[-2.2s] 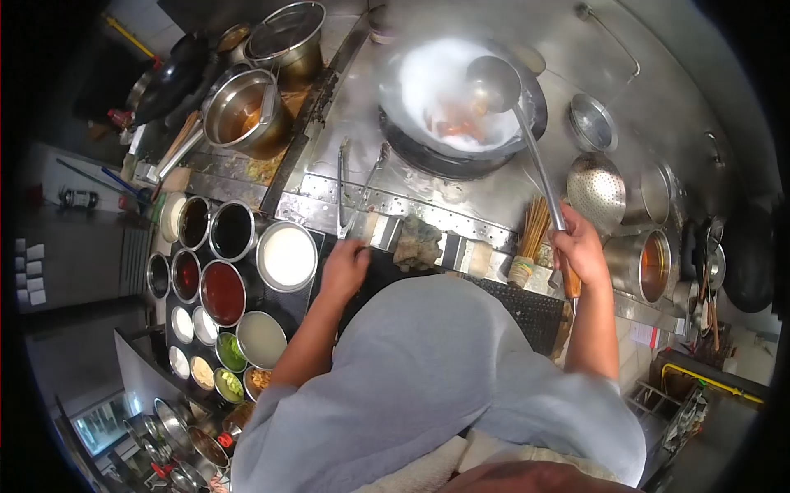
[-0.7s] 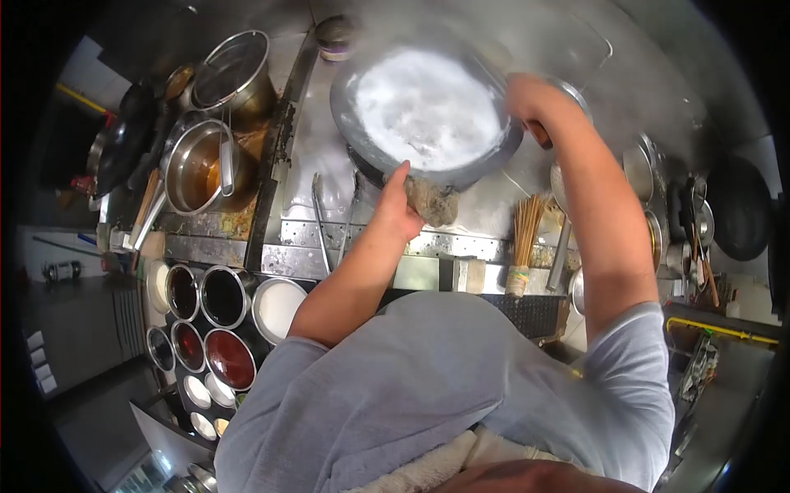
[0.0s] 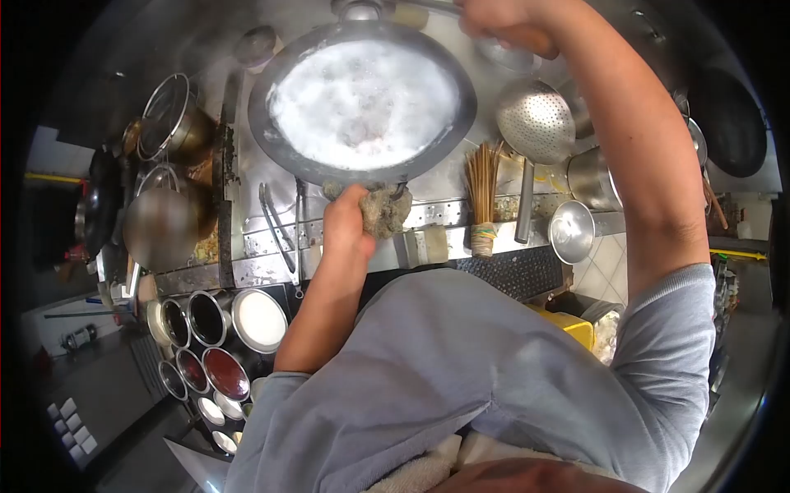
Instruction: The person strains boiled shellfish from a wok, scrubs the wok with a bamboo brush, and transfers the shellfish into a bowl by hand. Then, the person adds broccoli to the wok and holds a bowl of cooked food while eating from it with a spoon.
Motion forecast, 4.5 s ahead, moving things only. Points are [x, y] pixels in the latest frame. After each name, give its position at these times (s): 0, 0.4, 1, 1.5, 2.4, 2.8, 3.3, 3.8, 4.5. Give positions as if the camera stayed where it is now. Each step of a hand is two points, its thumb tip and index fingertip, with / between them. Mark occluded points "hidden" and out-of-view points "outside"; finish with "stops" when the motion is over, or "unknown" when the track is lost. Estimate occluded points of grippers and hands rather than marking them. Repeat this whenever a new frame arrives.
black wok: [362, 105] [468, 112] [553, 123] [557, 107] [582, 101] [594, 98] [594, 81] [563, 71] [612, 76]
long steel ladle with wooden grip: [432, 7] [548, 34] [614, 71] [621, 81] [655, 132] [679, 158] [688, 163] [654, 123] [683, 145]
gray-brown rag: [385, 208] [472, 219] [529, 211] [526, 189] [536, 149] [535, 146] [533, 138] [525, 159] [552, 134]
pile of boiled shellfish: hidden hidden [467, 107] [478, 103] [524, 105] [533, 122] stops
left hand: [365, 187]/[374, 184] [452, 195]/[455, 191] [518, 190]/[519, 195] [524, 178]/[521, 179] [545, 157]/[527, 139] [538, 155]/[526, 134] [541, 147]/[526, 118] [527, 156]/[512, 134] [552, 147]/[543, 120]
right hand: [478, 32]/[490, 39] [584, 67]/[585, 72] [636, 106]/[635, 108] [639, 114]/[633, 109] [654, 146]/[648, 132] [670, 187]/[666, 177] [673, 200]/[669, 182] [650, 160]/[645, 135] [672, 191]/[670, 165]

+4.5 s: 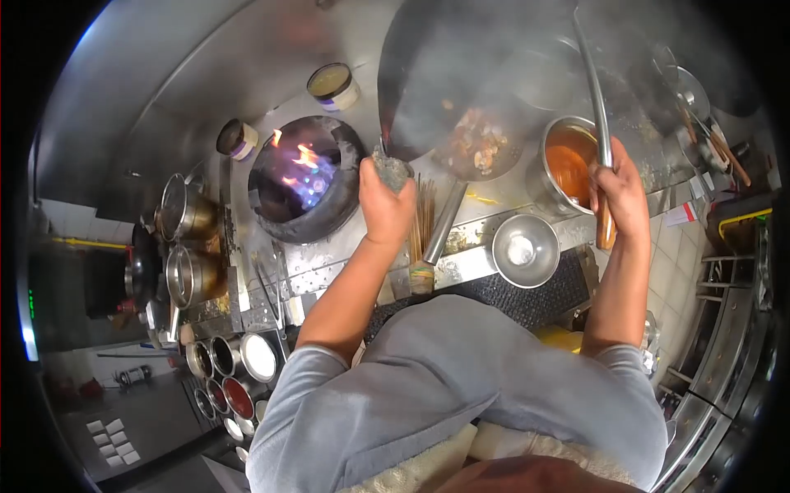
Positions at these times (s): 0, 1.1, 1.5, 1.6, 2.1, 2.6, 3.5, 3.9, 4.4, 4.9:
black wok: [438, 68] [349, 127] [325, 135] [309, 151] [270, 184] [273, 172] [270, 180] [269, 179] [277, 171] [272, 176]
long steel ladle with wooden grip: [595, 92] [467, 167] [534, 149] [515, 158] [379, 184] [410, 92] [245, 266] [287, 207] [426, 88] [385, 106]
gray-brown rag: [391, 171] [342, 225] [328, 230] [314, 244] [298, 259] [287, 245] [285, 249] [276, 253] [281, 297] [279, 251]
left hand: [407, 181]/[382, 160] [342, 221]/[331, 205] [325, 223]/[315, 212] [312, 238]/[305, 227] [276, 245]/[285, 245] [265, 239]/[279, 235] [267, 239]/[282, 239] [258, 241]/[273, 239] [265, 292]/[277, 290] [260, 242]/[273, 239]
right hand: [596, 167]/[590, 132] [591, 209]/[550, 166] [629, 235]/[617, 194] [576, 262]/[582, 228] [430, 237]/[438, 230] [429, 86]/[432, 88] [325, 291]/[331, 274] [371, 263]/[370, 232] [447, 113]/[455, 118] [437, 108]/[429, 115]

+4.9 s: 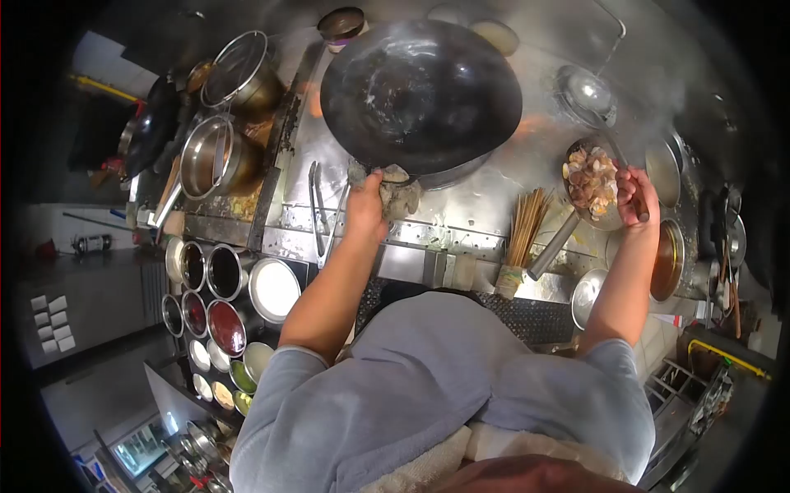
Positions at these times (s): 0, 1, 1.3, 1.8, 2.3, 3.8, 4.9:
black wok: [420, 99] [417, 106] [417, 106] [413, 101] [400, 103] [403, 97] [403, 94]
long steel ladle with wooden grip: [609, 138] [678, 280] [662, 287] [645, 278] stops
gray-brown rag: [394, 191] [345, 250] [388, 207] [396, 188] [389, 183] stops
bamboo wok brush: [522, 242] [522, 242] [522, 242] [518, 240] [460, 104] [384, 135] [394, 99]
left hand: [376, 168]/[388, 170] [336, 243]/[344, 235] [365, 184]/[378, 186] [377, 167]/[390, 168] [377, 166]/[388, 169] [381, 168]/[392, 170] [387, 171]/[395, 169]
right hand: [632, 168]/[617, 163] [637, 299]/[660, 295] [645, 301]/[652, 302] [481, 283]/[500, 269] [476, 112]/[476, 106] [418, 148]/[393, 123] [415, 134]/[417, 118]

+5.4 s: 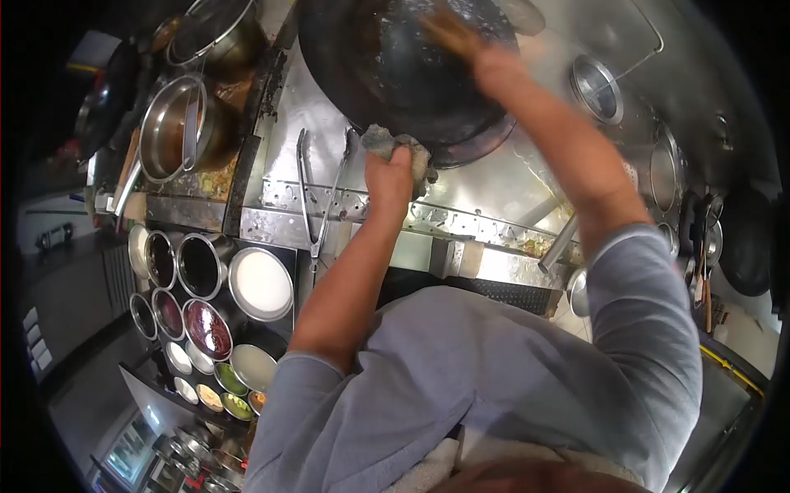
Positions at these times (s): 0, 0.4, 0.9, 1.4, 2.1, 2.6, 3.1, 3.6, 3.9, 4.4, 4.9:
black wok: [407, 62] [415, 66] [439, 72] [434, 68] [436, 72] [436, 70] [436, 70] [436, 68] [438, 65] [432, 86] [482, 78]
gray-brown rag: [405, 153] [405, 155] [427, 168] [420, 169] [418, 170] [407, 163] [410, 164] [409, 163] [409, 163] [401, 219] [432, 167]
bamboo wok brush: [454, 37] [519, 100] [530, 68] [413, 58] [497, 92] [503, 83] [492, 103] [500, 93] [410, 81] [543, 225] [580, 112]
left hand: [405, 148]/[398, 138] [403, 149]/[400, 140] [419, 153]/[422, 151] [417, 155]/[424, 154] [413, 154]/[421, 158] [405, 149]/[415, 155] [403, 149]/[411, 153] [407, 149]/[413, 151] [414, 148]/[420, 150] [406, 211]/[410, 207] [458, 196]/[427, 174]
right hand: [470, 60]/[480, 59] [546, 116]/[533, 101] [568, 89]/[561, 85] [451, 93]/[444, 74] [536, 118]/[522, 102] [543, 111]/[524, 93] [539, 120]/[505, 99] [546, 123]/[514, 95] [451, 128]/[443, 109] [513, 271]/[544, 240] [574, 159]/[596, 126]

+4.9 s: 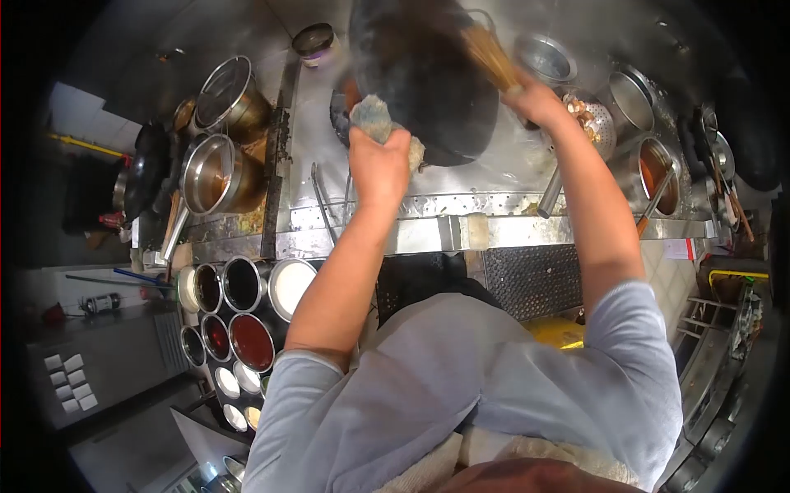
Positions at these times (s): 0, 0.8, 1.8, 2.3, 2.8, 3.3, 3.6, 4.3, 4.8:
black wok: [423, 76] [387, 103] [398, 87] stops
gray-brown rag: [380, 126] [350, 180] [384, 149] [382, 155] [414, 229] [409, 216] [411, 225] stops
bamboo wok brush: [494, 62] [510, 2] [368, 102] [383, 106] [517, 124] [506, 181] stops
left hand: [398, 132]/[378, 131] [349, 167]/[353, 166] [383, 131]/[387, 137] [380, 133]/[386, 143] [417, 234]/[400, 224] [411, 229]/[401, 222] [410, 230]/[404, 229] [408, 232]/[400, 226] [473, 251]/[470, 245]
right hand: [504, 96]/[515, 67] [496, 25]/outside [402, 122]/[385, 98] [401, 122]/[384, 100] [498, 161]/[525, 132] outside outside [526, 283]/[527, 282] [564, 297]/[563, 297]

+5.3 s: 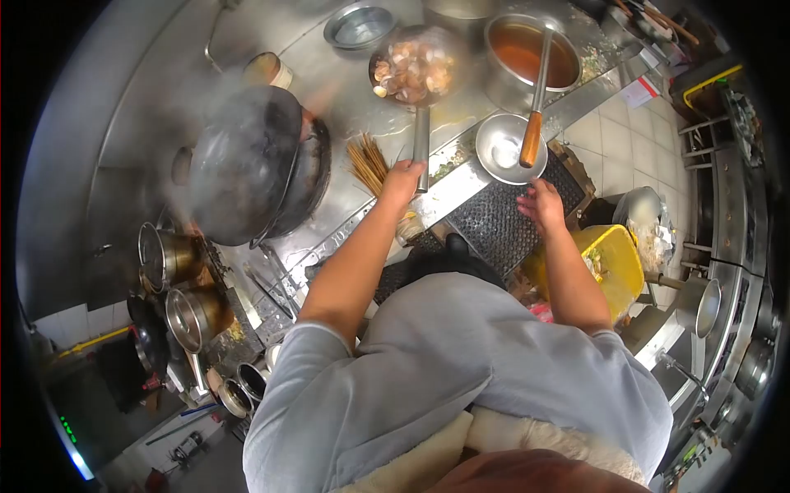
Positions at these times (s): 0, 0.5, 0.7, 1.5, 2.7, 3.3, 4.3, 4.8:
perforated steel strainer: [417, 67] [414, 84] stops
small steel bowl: [510, 148] [493, 177] [471, 193] [366, 209] [384, 141] [382, 145] [380, 134] [376, 152]
pile of boiled shellfish: [412, 70] [409, 89] stops
left hand: [427, 163]/[421, 167] [432, 177]/[430, 183] [413, 175]/[415, 182] [337, 236]/[343, 243] [367, 165]/[372, 172] [367, 171]/[372, 176] [364, 159]/[368, 167] [361, 178]/[364, 191]
right hand: [534, 178]/[534, 181] [513, 197]/[507, 196] [494, 213]/[490, 212] [392, 77]/[406, 77] [400, 48]/[403, 47] [398, 56]/[394, 49] [384, 50]/[385, 47] [412, 53]/[410, 51]

